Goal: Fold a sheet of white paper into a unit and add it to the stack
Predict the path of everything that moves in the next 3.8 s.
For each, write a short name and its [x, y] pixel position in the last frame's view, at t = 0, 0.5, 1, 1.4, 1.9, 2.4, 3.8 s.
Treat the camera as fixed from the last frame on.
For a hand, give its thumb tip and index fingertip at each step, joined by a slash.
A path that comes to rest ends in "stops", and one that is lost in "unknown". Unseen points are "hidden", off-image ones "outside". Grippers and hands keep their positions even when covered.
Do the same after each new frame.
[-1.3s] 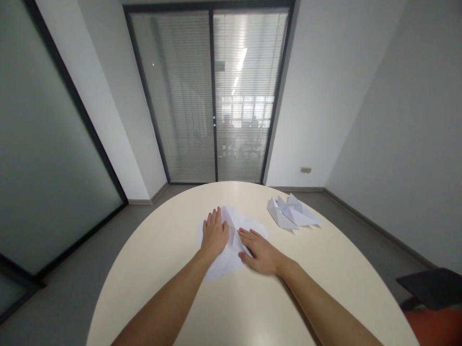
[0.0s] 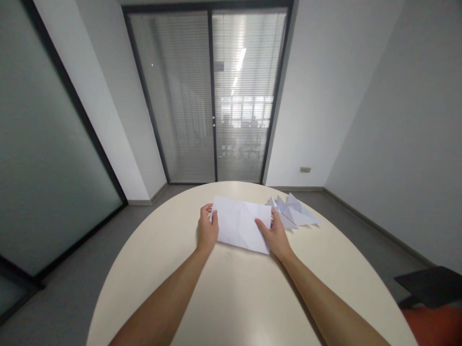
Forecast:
left hand: [213, 212]/[212, 206] [228, 223]/[230, 209] [233, 231]/[238, 226] [249, 258]/[249, 233] [248, 250]/[247, 232] [241, 236]/[236, 226] [233, 224]/[235, 225]
right hand: [258, 219]/[264, 207] [257, 225]/[265, 209] [246, 237]/[246, 225] [248, 233]/[250, 224] [250, 230]/[253, 222] [245, 236]/[245, 224] [257, 223]/[248, 221]

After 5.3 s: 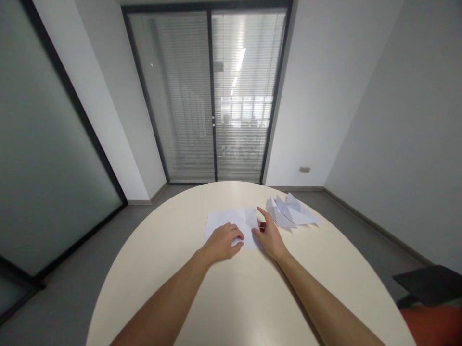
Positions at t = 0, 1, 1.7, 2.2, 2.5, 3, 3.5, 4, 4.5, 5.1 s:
white paper sheet: [235, 228] [239, 213] [236, 221] [237, 221] [237, 222] [241, 224] stops
left hand: [241, 244]/[244, 241] [219, 215]/[214, 202] [237, 232]/[238, 228] [235, 233]/[239, 224] [237, 234]/[241, 232] [239, 238]/[244, 233] [239, 242]/[247, 234] [239, 243]/[248, 236] [241, 243]/[248, 237] [245, 239]/[244, 239]
right hand: [255, 229]/[257, 210] [254, 226]/[250, 223] [255, 226]/[253, 226] [256, 232]/[247, 227] [257, 231]/[249, 228] [249, 234]/[248, 226] [245, 239]/[246, 226] [247, 237]/[248, 225] stops

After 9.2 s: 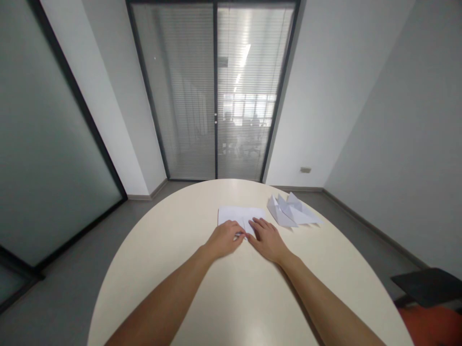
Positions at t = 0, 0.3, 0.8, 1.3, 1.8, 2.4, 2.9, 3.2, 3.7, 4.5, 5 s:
left hand: [244, 235]/[246, 235] [244, 235]/[246, 235] [244, 235]/[246, 235] [244, 235]/[246, 235] [245, 235]/[246, 236] [244, 235]/[246, 236] [244, 235]/[246, 235] [245, 235]/[245, 235] [245, 233]/[244, 235] [244, 232]/[236, 203] [240, 233]/[240, 225]

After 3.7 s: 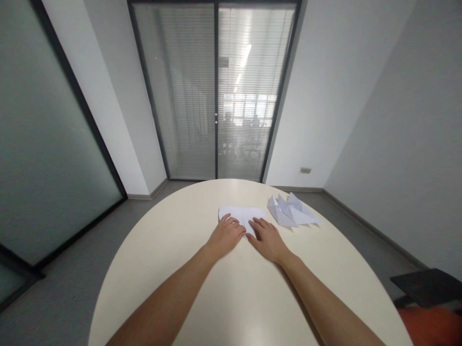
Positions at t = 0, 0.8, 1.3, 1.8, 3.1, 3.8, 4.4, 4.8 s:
left hand: [245, 233]/[244, 235] [244, 232]/[237, 202] [241, 233]/[240, 224] [241, 235]/[242, 225] [242, 233]/[244, 232] [241, 235]/[243, 235] [242, 231]/[244, 234] [238, 233]/[242, 231]
right hand: [249, 235]/[249, 222] [249, 236]/[248, 224] [248, 237]/[247, 224] [246, 241]/[242, 228] [245, 235]/[241, 235] [247, 236]/[243, 234] stops

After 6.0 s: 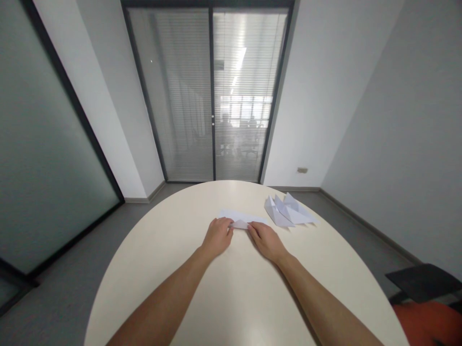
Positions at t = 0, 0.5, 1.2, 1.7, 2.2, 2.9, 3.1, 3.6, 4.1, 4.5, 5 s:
left hand: [232, 228]/[235, 224] [235, 227]/[234, 231] [234, 237]/[235, 232] [234, 236]/[236, 232] [234, 237]/[235, 233] [234, 237]/[238, 234] [235, 237]/[244, 230] [235, 237]/[240, 227] [235, 237]/[241, 231] stops
right hand: [249, 226]/[246, 232] [254, 230]/[254, 215] [255, 228]/[259, 209] [256, 228]/[255, 208] [260, 223]/[254, 217] [255, 228]/[251, 228] [251, 230]/[247, 229] stops

